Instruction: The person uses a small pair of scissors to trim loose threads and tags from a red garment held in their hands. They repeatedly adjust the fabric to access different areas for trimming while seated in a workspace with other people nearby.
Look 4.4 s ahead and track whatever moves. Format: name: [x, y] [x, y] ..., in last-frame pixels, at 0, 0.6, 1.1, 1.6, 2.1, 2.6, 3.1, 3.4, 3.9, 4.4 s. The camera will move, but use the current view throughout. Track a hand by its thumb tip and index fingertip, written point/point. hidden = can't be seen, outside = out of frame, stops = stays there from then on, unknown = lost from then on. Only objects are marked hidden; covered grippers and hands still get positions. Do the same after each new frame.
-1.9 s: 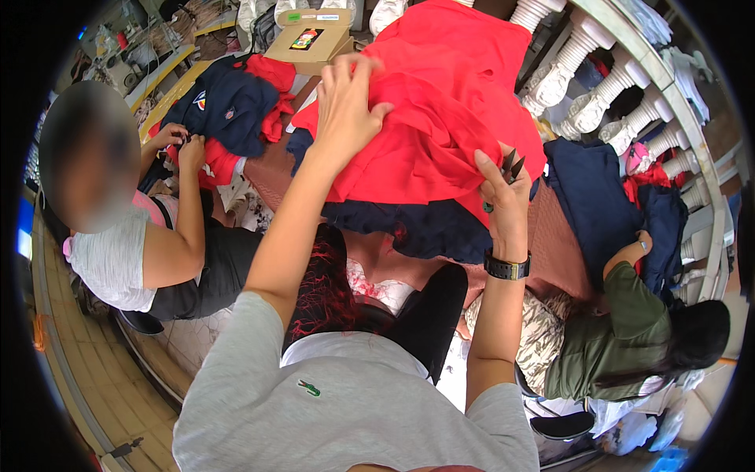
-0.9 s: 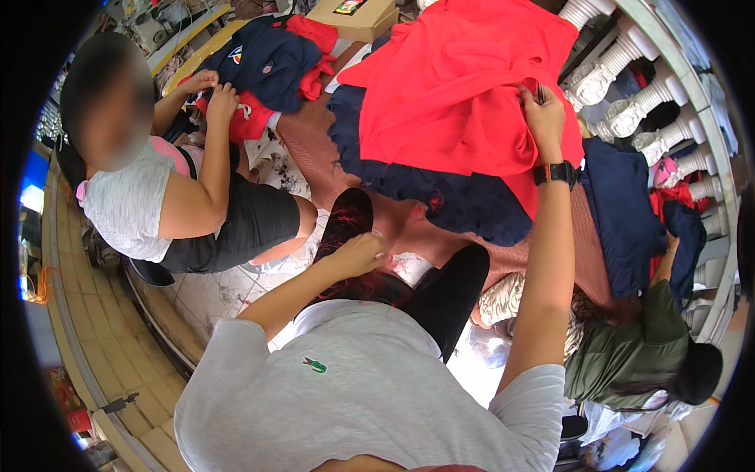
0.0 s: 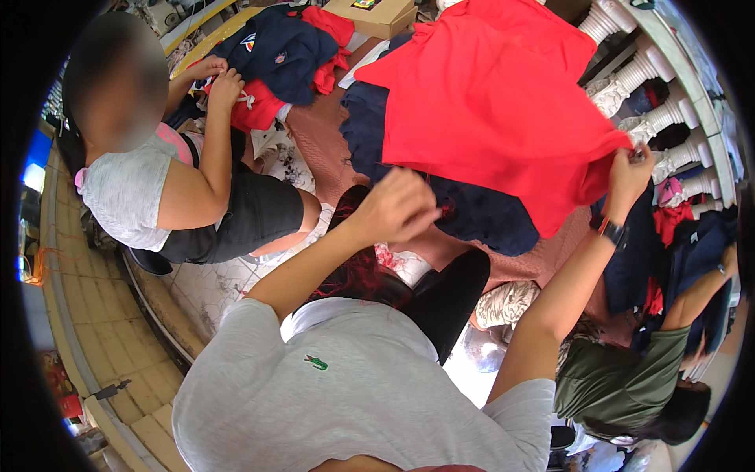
red hooded sweatshirt: [490, 116] [482, 101] [482, 97] [481, 96] [478, 97] stops
small black thread scissors: [636, 155] [483, 139] [435, 131] [421, 131] [444, 133] [453, 138] [430, 147] [421, 142] [439, 142] [436, 196]
left hand: [429, 210]/[427, 210] [423, 134]/[408, 115] [405, 124]/[403, 125] [403, 127]/[405, 131] [414, 147]/[408, 140] [405, 142]/[402, 143] [403, 138]/[406, 143] [405, 137]/[408, 144] [400, 135]/[398, 119] [376, 176]/[374, 164]
right hand: [626, 148]/[639, 146] [473, 142]/[479, 125] [428, 135]/[436, 127] [425, 136]/[431, 135] [428, 128]/[439, 125] [437, 133]/[447, 132] [429, 148]/[434, 144] [428, 146]/[430, 141] [431, 141]/[441, 121] [420, 187]/[429, 189]

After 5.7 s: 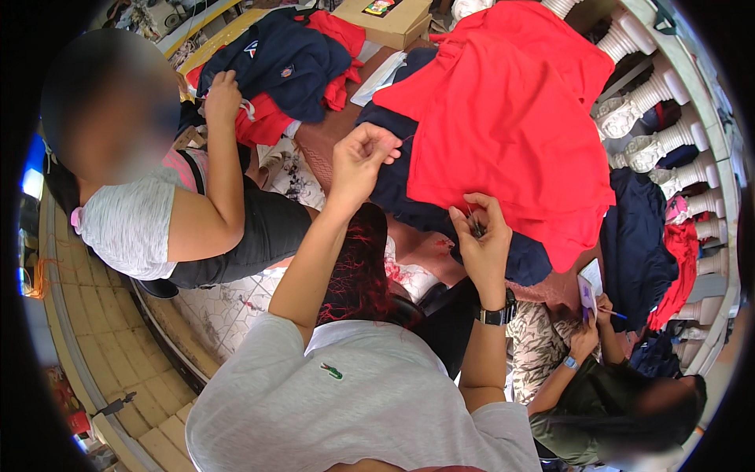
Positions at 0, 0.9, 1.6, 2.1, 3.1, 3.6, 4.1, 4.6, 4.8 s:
red hooded sweatshirt: [507, 132] [515, 125] [544, 113] [540, 115] [524, 125] stops
small black thread scissors: [475, 224] [577, 169] [529, 154] [549, 137] [529, 154] [534, 99] [485, 130] stops
left hand: [392, 135]/[394, 142] [408, 124]/[404, 125] [466, 97]/[469, 84] [447, 101]/[448, 98] [459, 145]/[461, 129] [438, 133]/[432, 114] [444, 127]/[458, 109] [441, 102]/[439, 98] [456, 105]/[453, 104]
right hand: [456, 213]/[467, 204] [562, 141]/[561, 143] [487, 139]/[513, 120] [518, 121]/[524, 136] [522, 153]/[532, 139] [526, 90]/[540, 89] [467, 138]/[480, 118] stops

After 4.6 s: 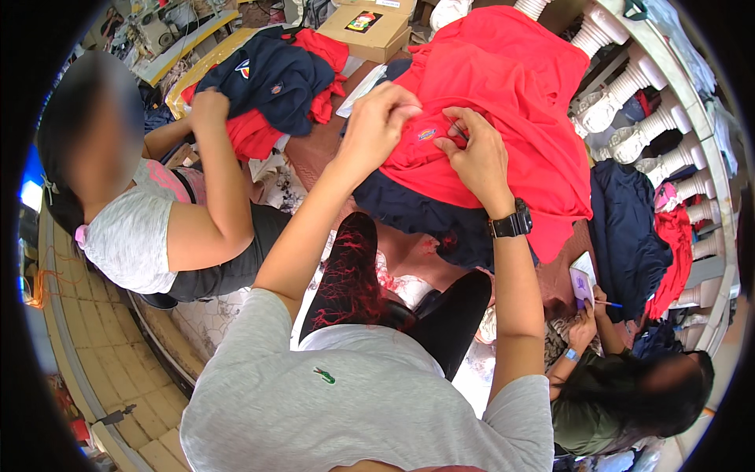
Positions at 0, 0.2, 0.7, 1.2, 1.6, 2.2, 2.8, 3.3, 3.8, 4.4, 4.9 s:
red hooded sweatshirt: [490, 124] [491, 124] [492, 127] [490, 126] [489, 124] [484, 135] [483, 134] [486, 130] [485, 130] [484, 140] [483, 143]
small black thread scissors: [460, 132] [461, 134] [461, 130] [439, 134] [433, 143] [448, 181] [469, 190] [454, 157] [455, 171] [425, 212] [425, 251]
left hand: [414, 107]/[411, 104] [430, 110]/[427, 109] [411, 138]/[416, 125] [403, 129]/[401, 133] [406, 129]/[405, 134] [417, 171]/[421, 160] [393, 201]/[401, 186] [392, 115]/[393, 120] [389, 156]/[392, 144] [391, 186]/[383, 133] [388, 176]/[376, 123]
right hand: [441, 142]/[452, 116] [440, 144]/[453, 116] [442, 143]/[453, 117] [424, 140]/[436, 120] [425, 145]/[431, 137] [445, 181]/[448, 168] [446, 190]/[451, 179] [442, 157]/[449, 136] [435, 169]/[445, 154] [408, 200]/[418, 192] [397, 238]/[408, 241]

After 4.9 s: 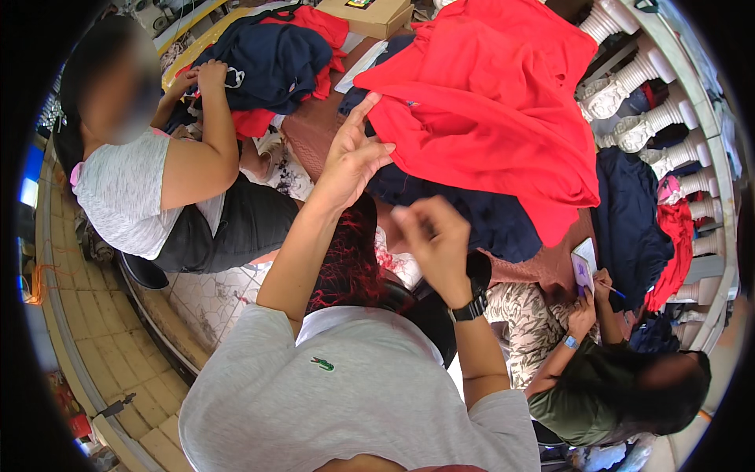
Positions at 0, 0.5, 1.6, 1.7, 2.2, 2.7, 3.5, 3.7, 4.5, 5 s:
red hooded sweatshirt: [490, 118] [490, 116] [491, 106] [491, 102] [486, 103] [485, 102] [483, 105] [481, 106] [483, 112] [481, 113]
small black thread scissors: [427, 228] [403, 231] [463, 135] [468, 119] [426, 111] [438, 115] [428, 152] [420, 171] [403, 169] [420, 171]
left hand: [390, 148]/[378, 95] [386, 150]/[376, 98] [376, 153]/[384, 110] [373, 151]/[373, 104] [372, 120]/[363, 88] [370, 139]/[367, 85] [367, 139]/[357, 100] [396, 165]/[401, 147] [385, 143]/[382, 142] [389, 198]/[384, 189]
right hand: [398, 213]/[409, 217] [378, 222]/[391, 222] [464, 135]/[463, 106] [466, 117]/[469, 90] [411, 109]/[409, 99] [409, 113]/[410, 115] [407, 154]/[403, 160] [399, 174]/[396, 176] [412, 141]/[389, 169] [430, 139]/[417, 172]

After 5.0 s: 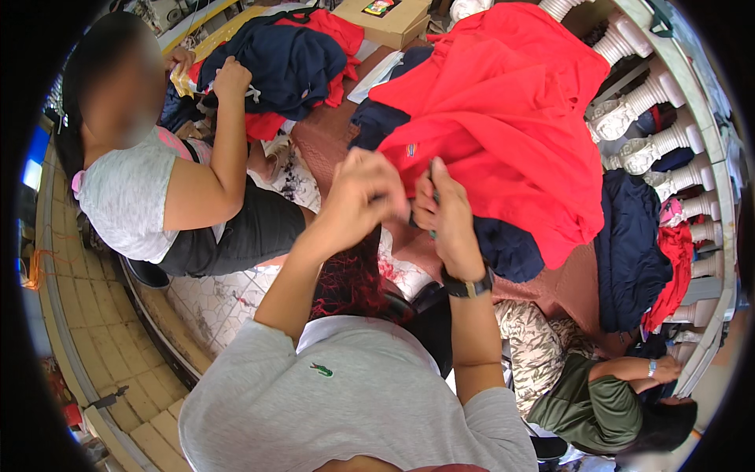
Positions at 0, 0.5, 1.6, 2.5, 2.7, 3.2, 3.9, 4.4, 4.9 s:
red hooded sweatshirt: [495, 136] [489, 132] [530, 113] [514, 99] [522, 91] [571, 129] [470, 165] [456, 167] [467, 172]
small black thread scissors: [432, 191] [498, 105] [619, 126] [652, 201] [671, 180] [647, 184] [611, 190] [517, 107] [419, 81]
left hand: [399, 216]/[395, 207] [376, 113]/[407, 85] [391, 67]/outside [345, 12]/[339, 8] outside/[360, 1] outside [345, 104]/[343, 113] [364, 172]/[364, 181] [423, 198]/[422, 161]
right hand: [443, 159]/[428, 192] [491, 106]/[488, 73] [618, 134]/[643, 107] [638, 186]/[640, 189] [664, 156]/[657, 177] [717, 232]/[702, 213] [599, 164]/[596, 172] [496, 101]/[501, 96] [401, 85]/[405, 71]

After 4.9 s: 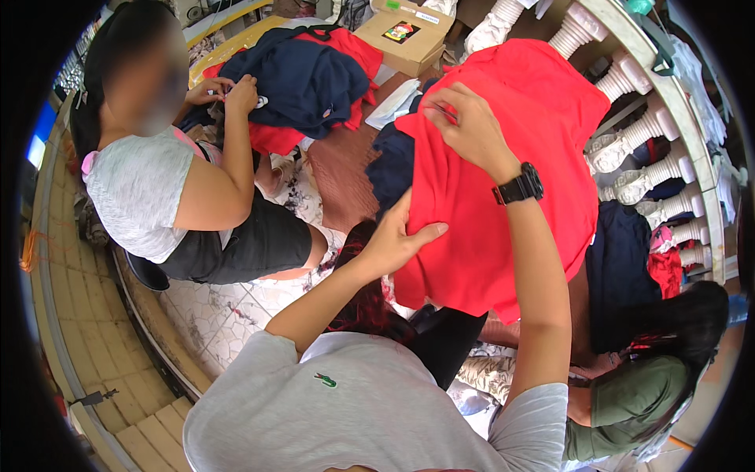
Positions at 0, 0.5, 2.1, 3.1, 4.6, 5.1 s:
red hooded sweatshirt: [484, 201] [491, 207] [516, 231] [512, 218] [552, 75] [556, 93]
small black thread scissors: [446, 112] [605, 107] [568, 206] [552, 176] hidden [720, 154]
left hand: [443, 222]/[443, 188] [415, 186]/[408, 153] [398, 271]/[407, 247] [396, 269]/[394, 245] outside outside
right hand: [430, 114]/[434, 101] [594, 84]/[596, 79] [549, 206]/[548, 198] [561, 179]/[555, 166] [708, 96]/[702, 98] [707, 130]/[706, 114]

